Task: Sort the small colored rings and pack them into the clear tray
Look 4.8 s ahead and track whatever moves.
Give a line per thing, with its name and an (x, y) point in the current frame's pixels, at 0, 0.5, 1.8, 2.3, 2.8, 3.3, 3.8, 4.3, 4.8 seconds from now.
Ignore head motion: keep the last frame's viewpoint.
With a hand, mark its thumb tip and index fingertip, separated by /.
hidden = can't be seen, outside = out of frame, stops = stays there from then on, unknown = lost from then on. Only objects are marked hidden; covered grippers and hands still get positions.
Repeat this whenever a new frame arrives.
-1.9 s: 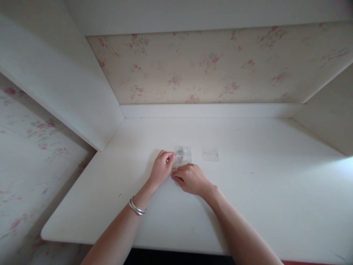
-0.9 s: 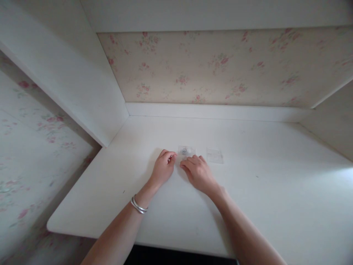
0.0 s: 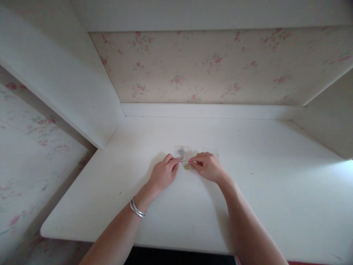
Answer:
small yellow ring: (186, 167) (186, 167) (195, 148) (190, 150) hidden hidden hidden hidden hidden
small yellow ring: hidden hidden hidden (188, 171) (188, 171) (188, 164) (191, 147) (189, 150) hidden
small yellow ring: hidden hidden hidden hidden hidden (188, 170) (189, 173) (189, 172) (188, 150)
left hand: (178, 164)/(180, 162) (179, 165)/(181, 159) (187, 172)/(188, 173) (182, 157)/(182, 157) (189, 149)/(189, 151) (180, 160)/(182, 160) (188, 174)/(189, 174) (187, 171)/(188, 174) (186, 152)/(187, 154)
right hand: (191, 161)/(189, 163) (190, 168)/(187, 170) (198, 149)/(194, 148) (193, 167)/(187, 171) (197, 172)/(198, 179) (191, 164)/(187, 167) (194, 149)/(191, 148) (197, 149)/(194, 149) (192, 172)/(190, 173)

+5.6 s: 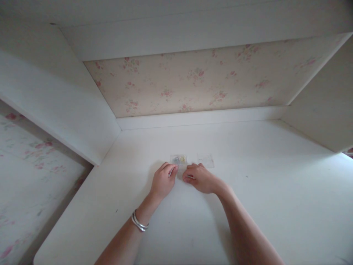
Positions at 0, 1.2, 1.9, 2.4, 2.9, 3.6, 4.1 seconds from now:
small green ring: hidden hidden (189, 179) (190, 173) (185, 166) hidden hidden
small green ring: hidden hidden hidden (188, 179) (189, 180) (186, 172) (184, 166)
left hand: (177, 168)/(179, 168) (190, 179)/(191, 181) (181, 166)/(182, 167) (180, 172)/(182, 173) (190, 183)/(190, 183) (185, 166)/(185, 166) (172, 164)/(173, 161)
right hand: (188, 177)/(186, 181) (194, 156)/(191, 156) (192, 179)/(190, 180) (192, 173)/(190, 176) (187, 165)/(185, 167) (202, 156)/(205, 152) (201, 159)/(203, 151)

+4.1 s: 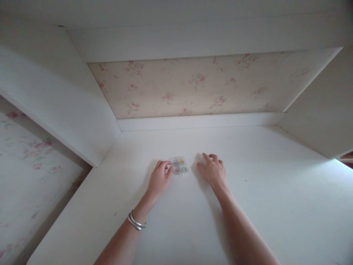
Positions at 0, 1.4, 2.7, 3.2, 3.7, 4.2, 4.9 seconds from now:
clear compartment tray: (179, 166) (180, 168) (179, 173) (180, 174) (180, 175) (180, 180) (181, 181)
clear plastic lid: (203, 160) (182, 164) (182, 166) (181, 168) (180, 169) (181, 173) (182, 174)
left hand: (173, 166)/(172, 164) (178, 172)/(175, 163) (179, 176)/(178, 167) (178, 178)/(178, 166) (179, 178)/(178, 169) (176, 174)/(178, 180) (176, 175)/(180, 177)
right hand: (200, 163)/(203, 155) (190, 160)/(188, 159) (189, 164)/(189, 162) (188, 164)/(185, 161) (187, 164)/(184, 162) (184, 165)/(183, 169) (184, 165)/(183, 168)

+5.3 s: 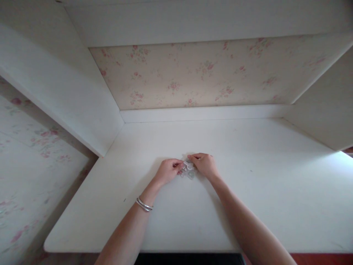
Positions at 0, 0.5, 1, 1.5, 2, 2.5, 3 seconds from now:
clear compartment tray: (188, 170) (186, 165) (186, 165) (186, 165) (183, 162) (223, 139) (244, 142)
clear plastic lid: (189, 163) (186, 161) (186, 162) (186, 162) (183, 160) (223, 137) (244, 139)
left hand: (185, 165)/(186, 165) (184, 164)/(183, 154) (183, 164)/(182, 153) (184, 164)/(181, 153) (179, 157)/(181, 154) (180, 160)/(182, 158) (180, 161)/(183, 160)
right hand: (190, 156)/(190, 159) (189, 163)/(189, 155) (192, 171)/(189, 156) (191, 172)/(189, 157) (178, 169)/(183, 152) (221, 143)/(225, 132) (241, 143)/(248, 135)

